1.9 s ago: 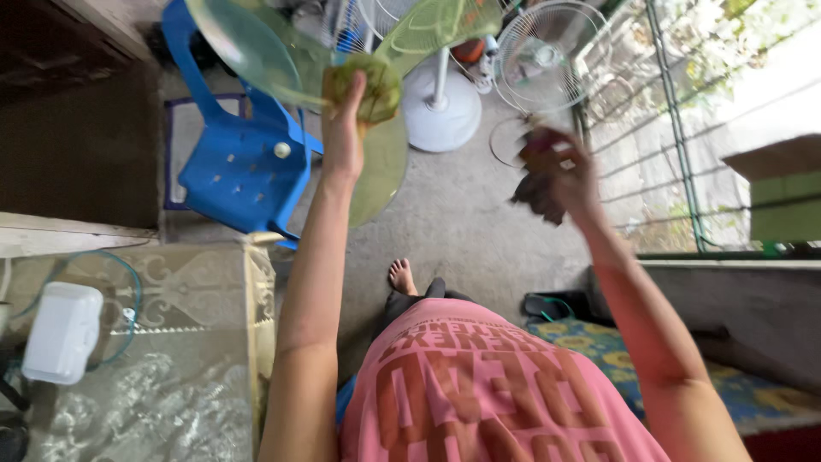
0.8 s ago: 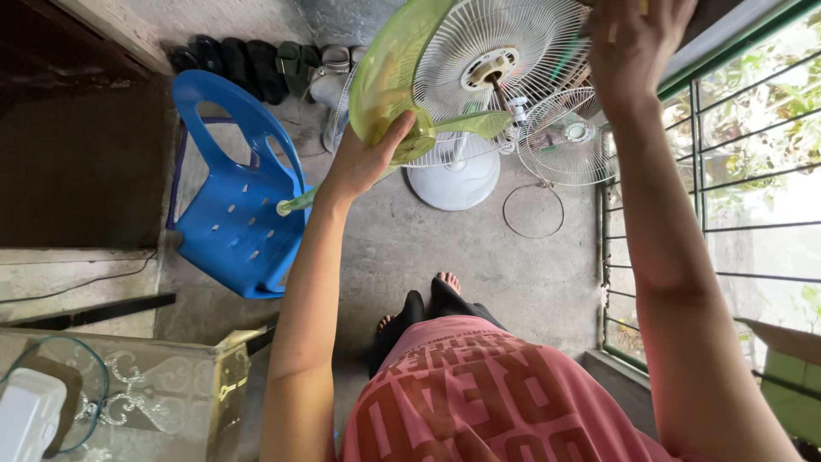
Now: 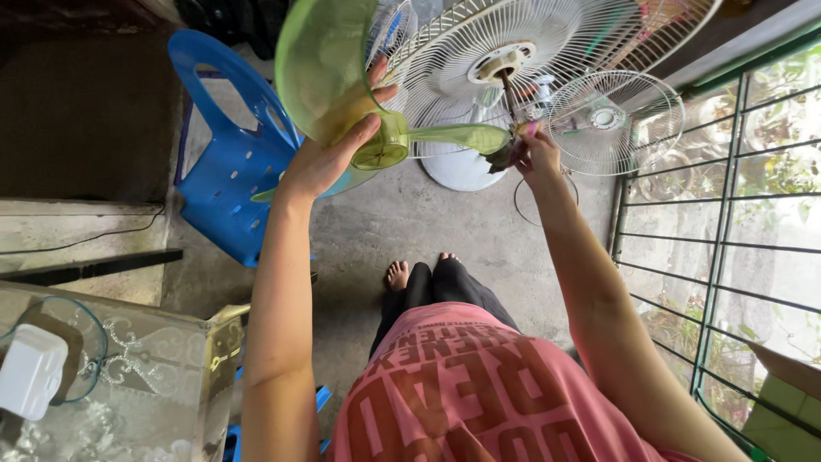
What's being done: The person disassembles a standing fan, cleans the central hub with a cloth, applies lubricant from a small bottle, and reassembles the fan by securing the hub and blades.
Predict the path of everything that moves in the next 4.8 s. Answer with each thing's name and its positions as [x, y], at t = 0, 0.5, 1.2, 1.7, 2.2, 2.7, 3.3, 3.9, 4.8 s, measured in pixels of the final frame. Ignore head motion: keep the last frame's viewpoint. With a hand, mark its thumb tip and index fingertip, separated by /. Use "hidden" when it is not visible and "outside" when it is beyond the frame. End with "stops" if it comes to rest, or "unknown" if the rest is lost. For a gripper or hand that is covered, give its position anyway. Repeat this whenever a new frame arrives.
green three-blade fan propeller: [372, 133] [352, 147] [327, 157] [331, 153] [347, 146] [357, 189] [194, 342] outside [22, 415]
dirty multicolored cloth: [511, 148] [458, 58] [403, 132] [492, 104] [489, 176] [471, 220] [325, 303] [165, 398] [125, 421]
left hand: [379, 121]/[382, 66] [357, 138]/[376, 119] [325, 155]/[333, 129] [328, 152]/[330, 99] [334, 137]/[363, 126] [333, 187]/[356, 159] [154, 360]/[171, 316] outside outside/[8, 402]
right hand: [530, 128]/[538, 120] [474, 59]/[512, 21] [404, 141]/[411, 108] [511, 108]/[530, 92] [502, 145]/[510, 137] [480, 194]/[478, 178] [338, 261]/[323, 258] [161, 379]/[153, 356] [110, 335]/[113, 325]

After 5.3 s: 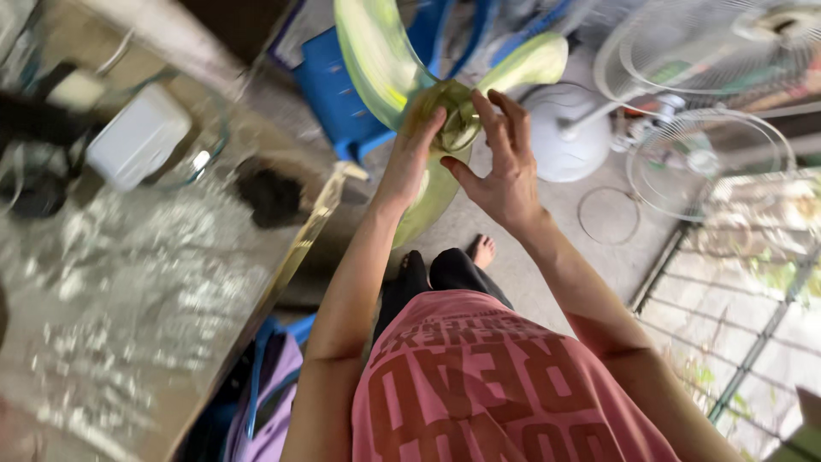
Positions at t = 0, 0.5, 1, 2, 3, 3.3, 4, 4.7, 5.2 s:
green three-blade fan propeller: [449, 115] [725, 173] [803, 156] [762, 166] [781, 168] [798, 156] [815, 126] outside outside
left hand: [440, 110]/[446, 86] [699, 201]/[707, 139] [809, 82]/outside outside outside outside outside outside [737, 202]/[762, 150]
right hand: [447, 161]/[479, 92] [673, 199]/[757, 169] [748, 162]/outside [723, 177]/[791, 177] [727, 174]/[789, 179] [737, 158]/[814, 161] [753, 137]/outside [764, 148]/outside [725, 158]/[690, 137]

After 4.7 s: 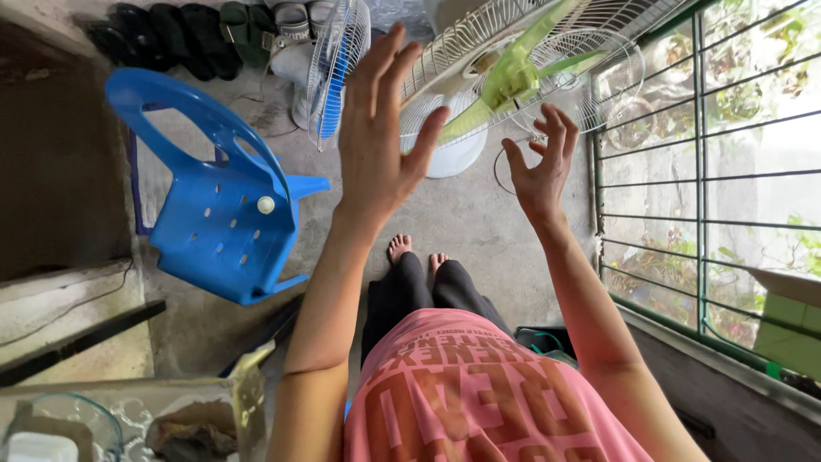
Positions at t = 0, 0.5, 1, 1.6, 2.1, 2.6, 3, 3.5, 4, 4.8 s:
dirty multicolored cloth: [192, 440] [192, 440] [192, 440] [192, 440] [192, 440] [192, 440] [192, 440] [192, 440] [193, 459] [241, 326]
round cream fan hub cap: [266, 204] [266, 204] [266, 204] [277, 234] [288, 265] [282, 322] [297, 321] hidden hidden outside
left hand: [443, 105]/[412, 48] [492, 228]/[470, 187] [338, 296]/[318, 287] [307, 314]/[304, 304] [301, 313]/[300, 306] [281, 313]/[294, 298] [295, 309]/[309, 293] [292, 325]/[302, 303] outside outside/[129, 454]
right hand: [506, 145]/[543, 109] [475, 177]/[444, 166] [332, 272]/[324, 251] [299, 242]/[284, 234] [294, 259]/[294, 255] [248, 276]/[238, 239] [300, 259]/[306, 242] [167, 450]/[121, 447] [167, 437]/[186, 424] [225, 303]/[193, 309]

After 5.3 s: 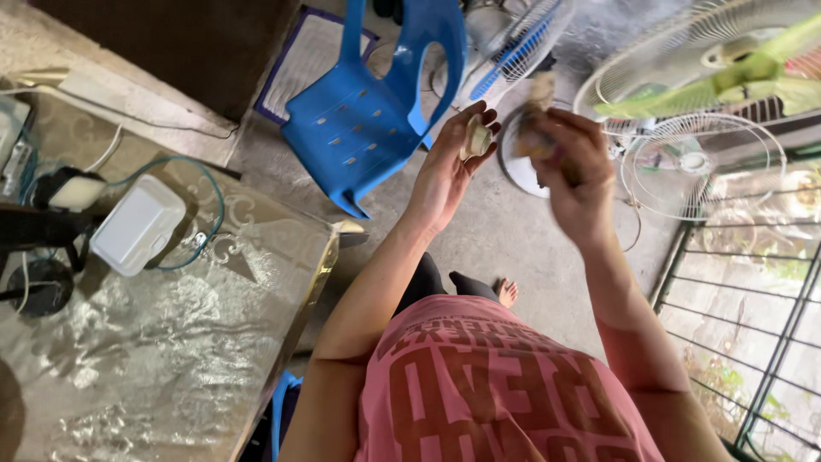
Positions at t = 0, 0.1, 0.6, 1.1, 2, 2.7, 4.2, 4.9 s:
dirty multicolored cloth: [541, 128] [531, 136] [665, 156] [712, 193] [740, 152] [740, 147] [733, 162] [704, 218]
round cream fan hub cap: [477, 136] [494, 137] [579, 144] [669, 151] hidden hidden [668, 162] [715, 170]
left hand: [458, 128]/[482, 107] [495, 138]/[513, 116] [594, 156]/[612, 135] [640, 139]/[654, 148] [656, 163]/[669, 143] [660, 163]/[670, 144] [644, 169]/[658, 155] [681, 189]/[718, 185]
right hand: [540, 164]/[542, 127] [551, 177]/[535, 153] [667, 184]/[651, 158] [704, 190]/[718, 146] [727, 173]/[739, 144] [732, 174]/[740, 141] [718, 177]/[726, 145] [716, 193]/[715, 161]

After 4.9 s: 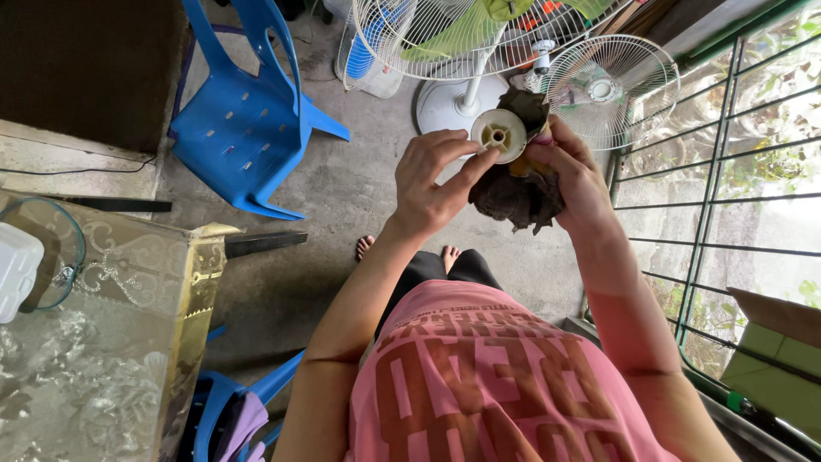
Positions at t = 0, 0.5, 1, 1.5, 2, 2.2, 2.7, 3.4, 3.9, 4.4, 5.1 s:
dirty multicolored cloth: [518, 180] [523, 136] [490, 134] [503, 100] [565, 121] [584, 154] [740, 331] outside outside outside hidden
round cream fan hub cap: [498, 135] [476, 120] [466, 124] [470, 106] [512, 116] [553, 182] [655, 347] outside outside outside [607, 275]
small oil bottle with red nozzle: hidden hidden hidden hidden hidden hidden hidden outside outside outside [637, 326]
left hand: [482, 158]/[496, 151] [464, 138]/[464, 126] [459, 140]/[459, 128] [461, 126]/[465, 120] [498, 135]/[501, 133] [535, 162]/[542, 155] [640, 270]/[650, 267] outside outside outside [642, 294]/[649, 295]
right hand: [535, 148]/[526, 116] [537, 137]/[543, 92] [519, 144]/[506, 107] [528, 127]/[516, 88] [578, 150]/[572, 108] [590, 195]/[592, 146] [696, 358]/[734, 329] outside outside outside [614, 330]/[629, 303]

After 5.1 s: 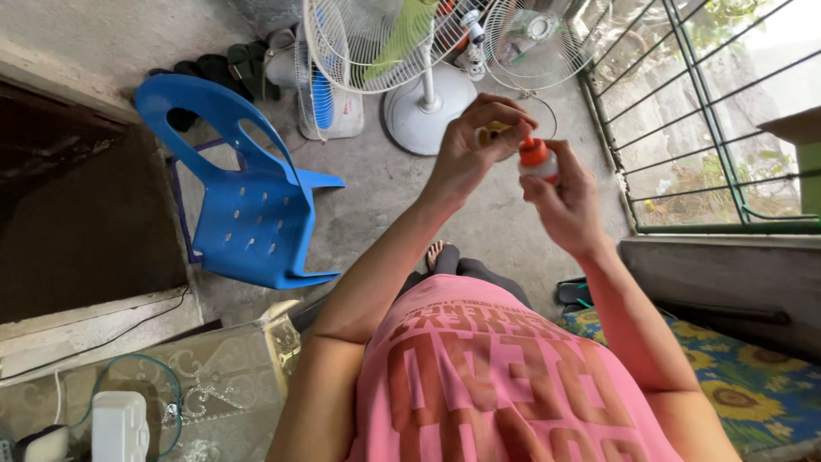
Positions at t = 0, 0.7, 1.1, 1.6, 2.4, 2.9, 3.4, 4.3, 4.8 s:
round cream fan hub cap: [491, 132] [340, 43] [359, 51] [365, 52] [373, 53] [374, 49] [376, 40] [385, 42] [408, 36]
small oil bottle with red nozzle: [538, 160] [447, 78] [450, 20] [414, 35] [400, 36] [400, 35] [401, 33] [412, 24] outside
left hand: [525, 131]/[532, 129] [323, 5]/[339, 7] [332, 11]/[349, 19] [342, 22]/[360, 32] [353, 28]/[367, 34] [355, 23]/[372, 29] [356, 17]/[373, 22] [363, 14]/[377, 22] [393, 3]/outside
right hand: [530, 179]/[532, 151] [449, 95]/[444, 74] [443, 32]/[447, 11] [409, 67]/[401, 25] [404, 65]/[390, 21] [406, 63]/[392, 22] [406, 58]/[393, 16] [412, 52]/[401, 9] [457, 22]/outside

